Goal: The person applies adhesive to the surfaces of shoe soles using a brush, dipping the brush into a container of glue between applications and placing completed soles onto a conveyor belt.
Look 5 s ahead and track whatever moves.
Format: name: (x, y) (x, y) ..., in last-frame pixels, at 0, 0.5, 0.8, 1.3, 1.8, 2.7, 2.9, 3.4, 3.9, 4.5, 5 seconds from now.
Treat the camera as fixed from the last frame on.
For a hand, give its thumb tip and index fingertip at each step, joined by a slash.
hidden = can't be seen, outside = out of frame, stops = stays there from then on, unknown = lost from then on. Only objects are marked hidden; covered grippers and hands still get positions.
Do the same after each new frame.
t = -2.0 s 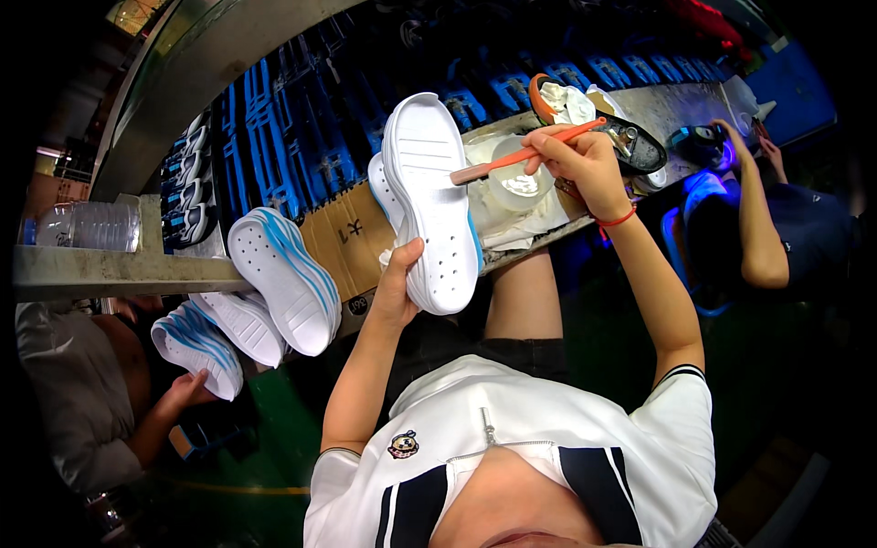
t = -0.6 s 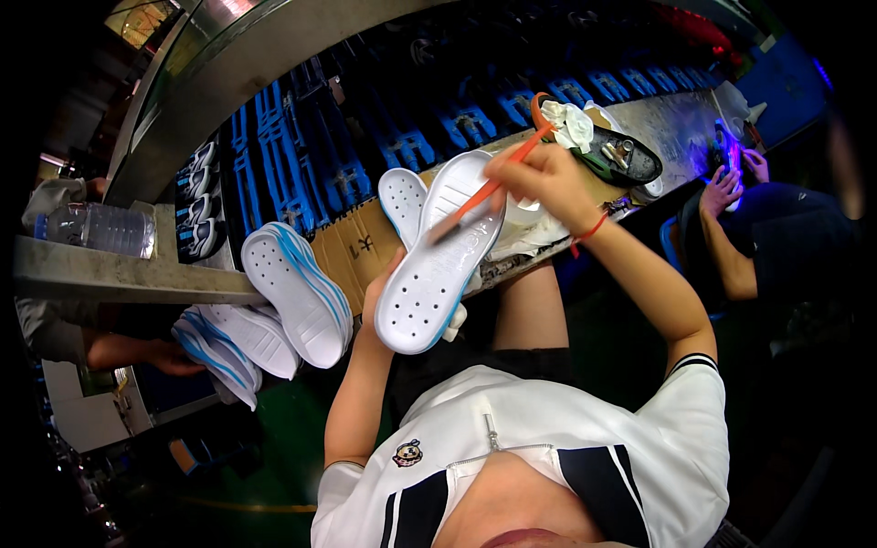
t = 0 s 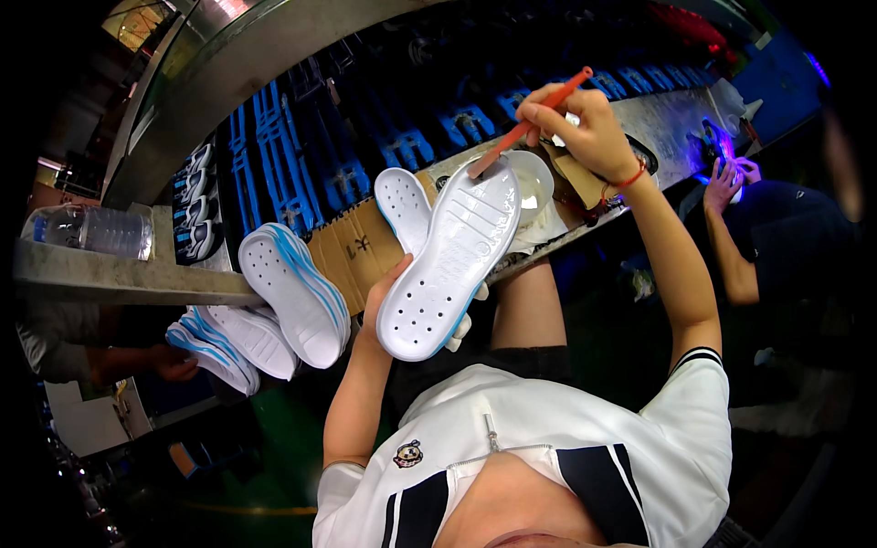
orange glue brush: (529, 123) (492, 161) (463, 194) (501, 167) (448, 262) (593, 198) (575, 193) (540, 158) (545, 165) (528, 133) (418, 248)
white and blue shoe sole: (451, 258) (400, 230) (396, 248) (372, 254) (376, 262) hidden hidden hidden hidden hidden hidden
white and blue shoe sole: (414, 223) (414, 223) (414, 223) (414, 223) (414, 223) (414, 223) (414, 223) (404, 214) (428, 219) (448, 240) (444, 251)
left hand: (402, 256)/(465, 254) (380, 256)/(408, 229) (424, 269)/(402, 229) (420, 264)/(386, 224) (420, 261)/(380, 223) (373, 58)/(383, 21) (401, 218)/(440, 187) (397, 263)/(383, 228) (393, 257)/(424, 238) (418, 275)/(444, 257) (384, 250)/(432, 239)
right hand: (528, 119)/(520, 124) (491, 151)/(478, 161) (471, 185)/(459, 183) (503, 163)/(497, 165) (460, 244)/(447, 245) (617, 185)/(597, 185) (585, 183)/(572, 182) (539, 150)/(541, 153) (558, 150)/(543, 157) (528, 123)/(521, 126) (418, 248)/(414, 244)

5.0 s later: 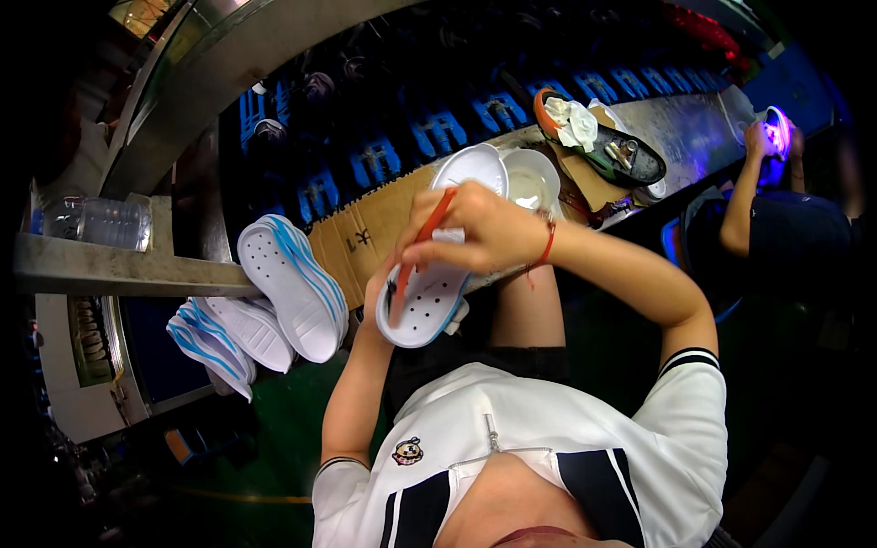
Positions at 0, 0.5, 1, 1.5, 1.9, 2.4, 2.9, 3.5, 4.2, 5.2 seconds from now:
orange glue brush: (418, 247) (533, 139) (426, 235) (467, 195) (486, 185) (490, 214) (515, 191) (586, 208) (580, 184) (532, 169)
white and blue shoe sole: (444, 253) (444, 250) (447, 245) (400, 244) (393, 244) (383, 255) (372, 250) hidden hidden hidden
white and blue shoe sole: (292, 288) (292, 288) (292, 288) (292, 288) (292, 288) (292, 288) (292, 288) (292, 288) (307, 289) (449, 255)
left hand: (384, 246)/(434, 236) (390, 251)/(444, 247) (395, 242)/(445, 235) (427, 271)/(408, 228) (423, 265)/(396, 227) (407, 255)/(380, 221) (420, 250)/(370, 190) (326, 181)/(347, 127) (288, 286)/(300, 253) (411, 257)/(463, 257)
right hand: (418, 246)/(414, 241) (545, 116)/(534, 121) (430, 242)/(423, 238) (478, 188)/(467, 185) (492, 184)/(481, 180) (495, 213)/(484, 214) (545, 167)/(525, 171) (607, 198)/(590, 195) (589, 177)/(577, 175) (547, 155)/(532, 159)

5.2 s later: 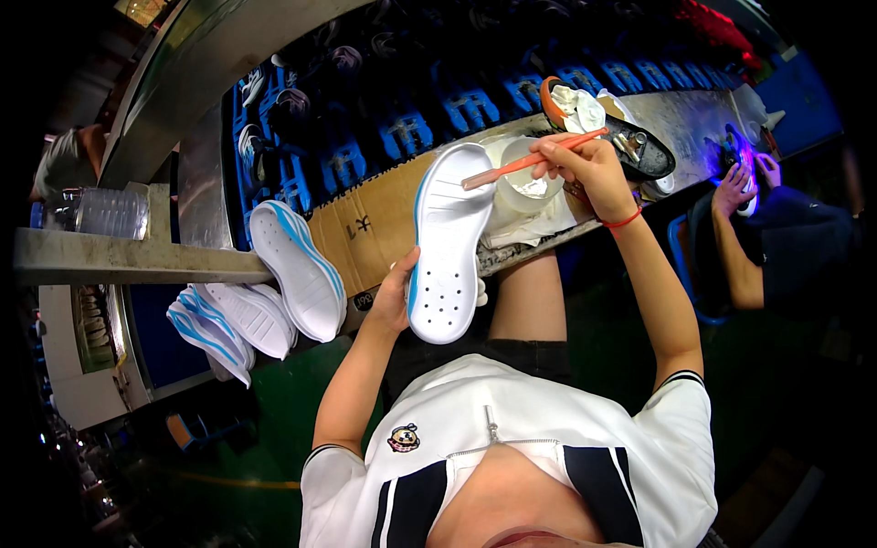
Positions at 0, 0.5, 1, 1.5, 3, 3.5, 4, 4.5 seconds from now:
orange glue brush: (534, 159) (500, 145) (525, 172) (493, 236) (487, 257) (491, 127) (573, 142) (602, 205)
white and blue shoe sole: (448, 244) (445, 253) (430, 219) (391, 195) (382, 203) (418, 249) (417, 194) hidden
left hand: (409, 246)/(462, 246) (393, 235)/(466, 243) (389, 224)/(438, 214) (366, 203)/(399, 188) (359, 209)/(389, 193) (374, 246)/(443, 238) (341, 192)/(402, 164) (328, 147)/(369, 83)
right hand: (550, 145)/(535, 148) (503, 143)/(496, 140) (529, 171)/(521, 166) (498, 237)/(490, 231) (494, 246)/(486, 244) (505, 107)/(494, 110) (600, 132)/(573, 129) (624, 194)/(604, 192)

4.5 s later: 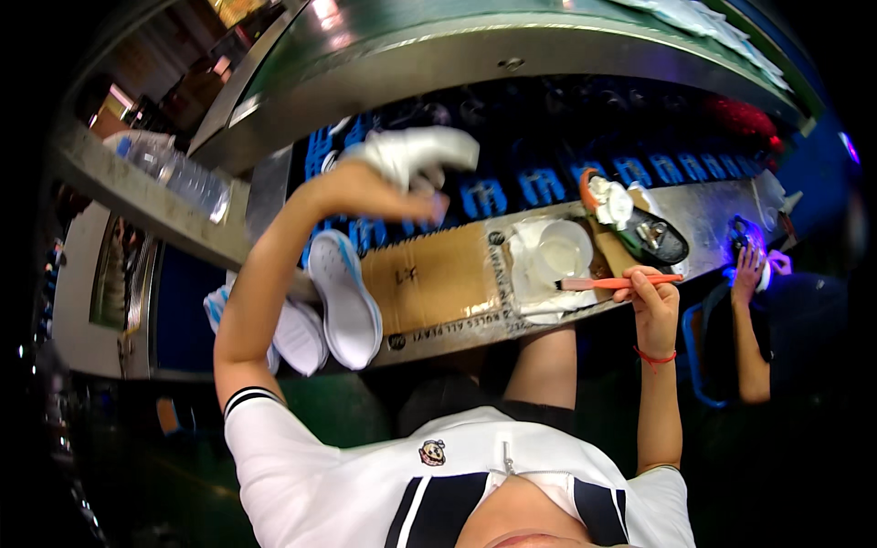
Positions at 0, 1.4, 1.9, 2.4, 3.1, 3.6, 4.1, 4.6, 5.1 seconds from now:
orange glue brush: (619, 282) (566, 242) (532, 237) (554, 258) (559, 217) (535, 277) (527, 275) (560, 182) (520, 302)
white and blue shoe sole: (344, 299) (474, 311) (478, 317) (471, 282) (477, 302) (457, 259) (455, 263) (467, 293) (428, 246)
left hand: (408, 197)/(450, 153) (440, 308)/(483, 316) (436, 296)/(496, 312) (440, 285)/(478, 285) (436, 295)/(496, 304) (426, 263)/(460, 256) (423, 267)/(458, 260) (424, 287)/(484, 289) (399, 252)/(433, 239)
right hand: (639, 273)/(622, 271) (580, 229)/(569, 234) (530, 239)/(524, 237) (560, 257)/(553, 253) (574, 203)/(562, 207) (540, 279)/(533, 272) (538, 261)/(527, 270) (560, 176)/(551, 177) (526, 295)/(519, 290)

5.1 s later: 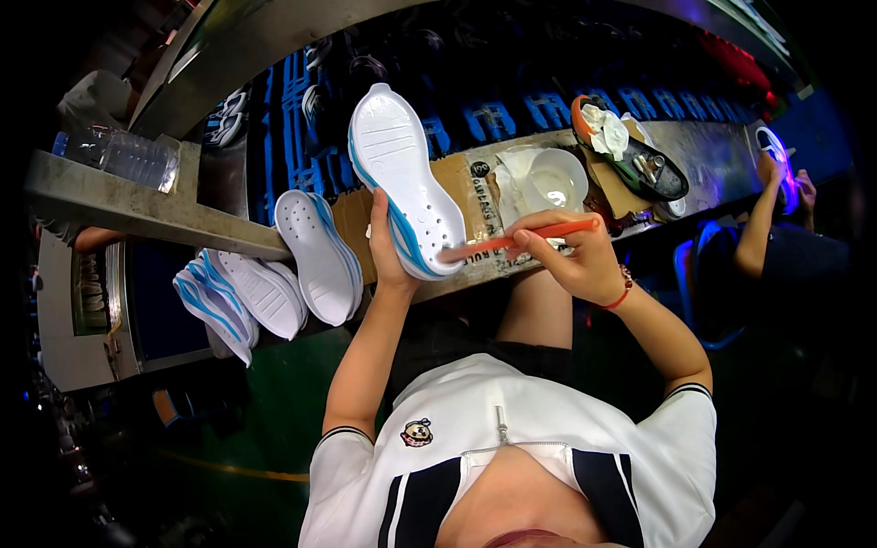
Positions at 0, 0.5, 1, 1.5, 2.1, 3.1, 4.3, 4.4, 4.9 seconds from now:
orange glue brush: (518, 240) (656, 157) (610, 226) (593, 236) (605, 197) (558, 167) (548, 184) (544, 189) (551, 152)
white and blue shoe sole: (406, 182) outside hidden hidden hidden hidden hidden hidden hidden
white and blue shoe sole: (318, 256) (318, 256) (318, 256) (329, 263) (465, 211) (470, 201) (458, 201) (458, 198) (475, 217)
white and blue shoe sole: hidden hidden hidden (333, 275) (457, 227) (465, 211) stops
left hand: (374, 192)/(411, 174) outside (309, 251)/(356, 207) (323, 251)/(346, 238) (437, 182)/(449, 172) (426, 264)/(459, 237) (404, 222)/(457, 218) (404, 220)/(456, 216) (416, 230)/(481, 235)
right hand: (524, 232)/(515, 226) (676, 161)/(653, 147) (628, 223)/(611, 217) (611, 229)/(595, 226) (614, 190)/(603, 188) (577, 153)/(560, 158) (554, 186)/(544, 178) (551, 192)/(542, 185) (564, 147)/(550, 151)

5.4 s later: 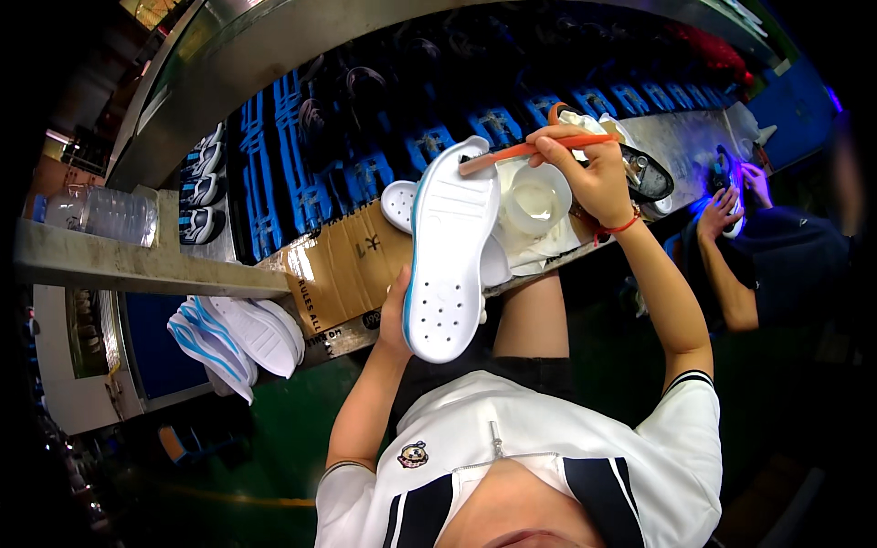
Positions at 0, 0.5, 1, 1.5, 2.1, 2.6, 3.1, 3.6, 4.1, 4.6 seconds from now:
orange glue brush: (537, 147) (502, 266) (519, 137) (528, 145) (498, 249) (640, 98) (608, 212) (559, 172) (578, 183) (492, 220)
white and blue shoe sole: (449, 251) (391, 203) (445, 252) (428, 246) (406, 212) outside hidden hidden hidden hidden
white and blue shoe sole: (447, 236) (447, 236) (447, 236) (447, 236) (447, 236) (447, 236) (447, 236) (409, 244) (445, 268) (462, 278)
left hand: (391, 261)/(457, 255) (369, 227)/(395, 204) (389, 267)/(462, 259) (381, 262)/(442, 246) (370, 240)/(406, 216) outside (396, 235)/(446, 193) (393, 302)/(382, 243) (393, 292)/(443, 278) (408, 272)/(471, 282)
right hand: (543, 148)/(534, 142) (505, 265)/(498, 260) (530, 124)/(516, 129) (528, 149)/(520, 146) (507, 233)/(496, 243) (663, 108)/(639, 94) (625, 204)/(610, 201) (560, 165)/(558, 169) (588, 169)/(574, 175) (502, 221)/(492, 214)

